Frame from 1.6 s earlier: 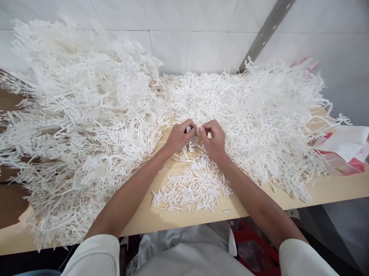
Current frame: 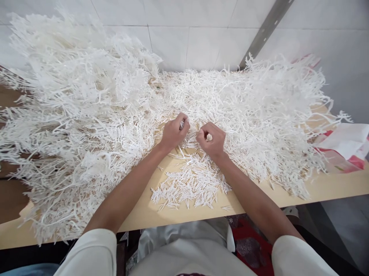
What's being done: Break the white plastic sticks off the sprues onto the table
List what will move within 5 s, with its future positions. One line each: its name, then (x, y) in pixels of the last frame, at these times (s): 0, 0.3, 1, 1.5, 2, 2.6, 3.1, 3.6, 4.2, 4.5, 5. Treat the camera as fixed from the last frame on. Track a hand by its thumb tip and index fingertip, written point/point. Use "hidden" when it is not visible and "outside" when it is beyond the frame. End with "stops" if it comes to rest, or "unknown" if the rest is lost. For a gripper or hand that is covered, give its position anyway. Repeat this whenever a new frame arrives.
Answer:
left hand: (188, 121)/(188, 123) (193, 124)/(194, 124) (187, 119)/(186, 122) (194, 122)/(193, 122) (196, 124)/(194, 124) (194, 125)/(194, 123) (198, 126)/(195, 121) (197, 126)/(192, 128) (196, 127)/(192, 129) (196, 126)/(192, 128) (194, 121)/(189, 124)
right hand: (202, 131)/(203, 137) (198, 122)/(197, 122) (196, 132)/(198, 139) (197, 123)/(196, 122) (198, 122)/(196, 127) (202, 119)/(200, 117) (199, 121)/(199, 124) (201, 121)/(202, 123) (203, 117)/(203, 123) (196, 121)/(198, 129) (194, 123)/(194, 130)

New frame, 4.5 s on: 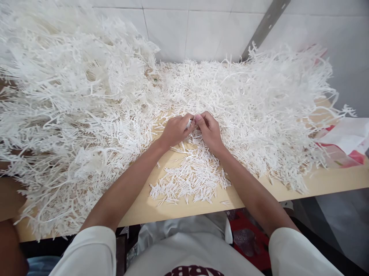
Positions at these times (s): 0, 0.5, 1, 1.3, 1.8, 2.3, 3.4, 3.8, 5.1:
white plastic sprue with sticks: (194, 130) (191, 131) (191, 125) (189, 129) (190, 131) (193, 130) (191, 122) (189, 128) (192, 123)
left hand: (196, 121)/(191, 122) (193, 115)/(188, 119) (186, 109)/(183, 114) (191, 115)/(188, 120) (191, 116)/(188, 120) (194, 113)/(190, 120) (183, 104)/(181, 112) (192, 114)/(190, 119) (196, 122)/(194, 114)
right hand: (196, 116)/(198, 124) (193, 118)/(193, 125) (198, 116)/(202, 117) (191, 120)/(190, 118) (194, 122)/(193, 124) (195, 120)/(194, 122) (201, 117)/(198, 113) (191, 123)/(190, 123) (199, 117)/(198, 119)

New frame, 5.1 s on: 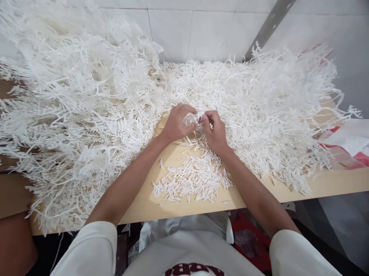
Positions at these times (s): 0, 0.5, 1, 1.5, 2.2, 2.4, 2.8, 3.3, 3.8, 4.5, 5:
white plastic sprue with sticks: (195, 123) (198, 123) (198, 126) (196, 128) (195, 127) (189, 123) (196, 120) (195, 125) (188, 122) (195, 124) (186, 119)
bunch of white plastic sticks: hidden hidden hidden hidden (206, 126) (204, 131) (203, 132) (202, 133) (201, 133) (199, 136) (198, 137)
left hand: (198, 122)/(197, 114) (197, 119)/(197, 117) (197, 121)/(195, 123) (194, 117)/(192, 122) (195, 119)/(193, 122) (186, 109)/(183, 117) (194, 117)/(193, 119) (194, 119)/(192, 123) (186, 108)/(186, 108) (193, 121)/(194, 120) (185, 109)/(186, 108)
right hand: (202, 117)/(201, 119) (201, 117)/(201, 115) (201, 118)/(200, 122) (197, 117)/(199, 124) (196, 119)/(198, 125) (195, 125)/(195, 130) (200, 117)/(197, 114) (197, 120)/(199, 128) (192, 128)/(192, 130) (195, 123)/(195, 124) (188, 134)/(189, 135)

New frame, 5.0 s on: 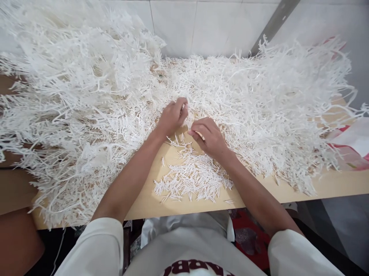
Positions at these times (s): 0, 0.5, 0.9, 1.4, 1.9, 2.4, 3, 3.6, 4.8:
white plastic sprue with sticks: (188, 117) (194, 121) (197, 119) (196, 121) (195, 123) (194, 125) (194, 123) (191, 119) (195, 117)
bunch of white plastic sticks: (200, 136) hidden hidden hidden hidden hidden hidden (207, 140) hidden
left hand: (187, 107)/(188, 105) (192, 114)/(194, 111) (196, 113)/(195, 111) (201, 115)/(196, 118) (199, 116)/(196, 119) (194, 113)/(192, 116) (197, 114)/(195, 116) (190, 106)/(189, 110) (191, 106)/(190, 111)
right hand: (190, 132)/(191, 133) (195, 122)/(195, 118) (206, 114)/(204, 116) (198, 118)/(197, 116) (198, 122)/(198, 127) (198, 124)/(198, 129) (196, 123)/(195, 121) (199, 130)/(204, 139) (205, 117)/(202, 114)

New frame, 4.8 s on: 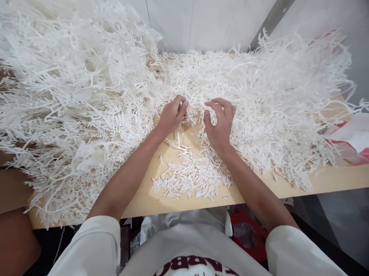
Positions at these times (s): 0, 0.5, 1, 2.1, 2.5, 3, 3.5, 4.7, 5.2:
white plastic sprue with sticks: (193, 113) (192, 118) (195, 116) (192, 118) (194, 119) (185, 113) (191, 111) (189, 115) (188, 116)
left hand: (190, 102)/(188, 107) (193, 107)/(191, 111) (195, 110)/(193, 111) (193, 109)/(190, 112) (195, 111)/(192, 112) (184, 98)/(183, 102) (192, 106)/(190, 102) (188, 103)/(187, 103) (184, 102)/(188, 103)
right hand: (204, 113)/(200, 110) (191, 119)/(194, 120) (198, 113)/(198, 108) (189, 123)/(193, 122) (196, 118)/(197, 121) (206, 119)/(207, 127) (197, 114)/(195, 111) (194, 118)/(192, 121) (193, 119)/(192, 114)

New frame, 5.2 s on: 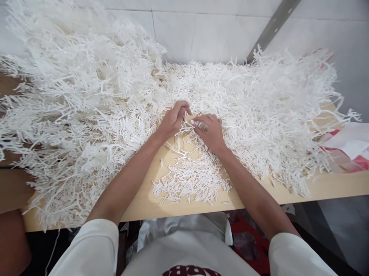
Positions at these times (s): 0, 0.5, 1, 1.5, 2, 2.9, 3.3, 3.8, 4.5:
white plastic sprue with sticks: (189, 121) (197, 119) (193, 120) (196, 122) (197, 120) (197, 120) (196, 123) (197, 120) (194, 121)
left hand: (186, 109)/(189, 109) (191, 116)/(191, 115) (182, 109)/(188, 114) (192, 118)/(184, 123) (201, 121)/(196, 116) (192, 114)/(189, 113) (199, 120)/(195, 118) (196, 116)/(192, 112) (194, 114)/(189, 107)
right hand: (193, 124)/(193, 120) (207, 116)/(208, 109) (202, 117)/(204, 114) (205, 118)/(206, 110) (204, 118)/(208, 110) (209, 116)/(203, 114) (198, 119)/(199, 122) (205, 117)/(201, 113) (202, 120)/(199, 117)

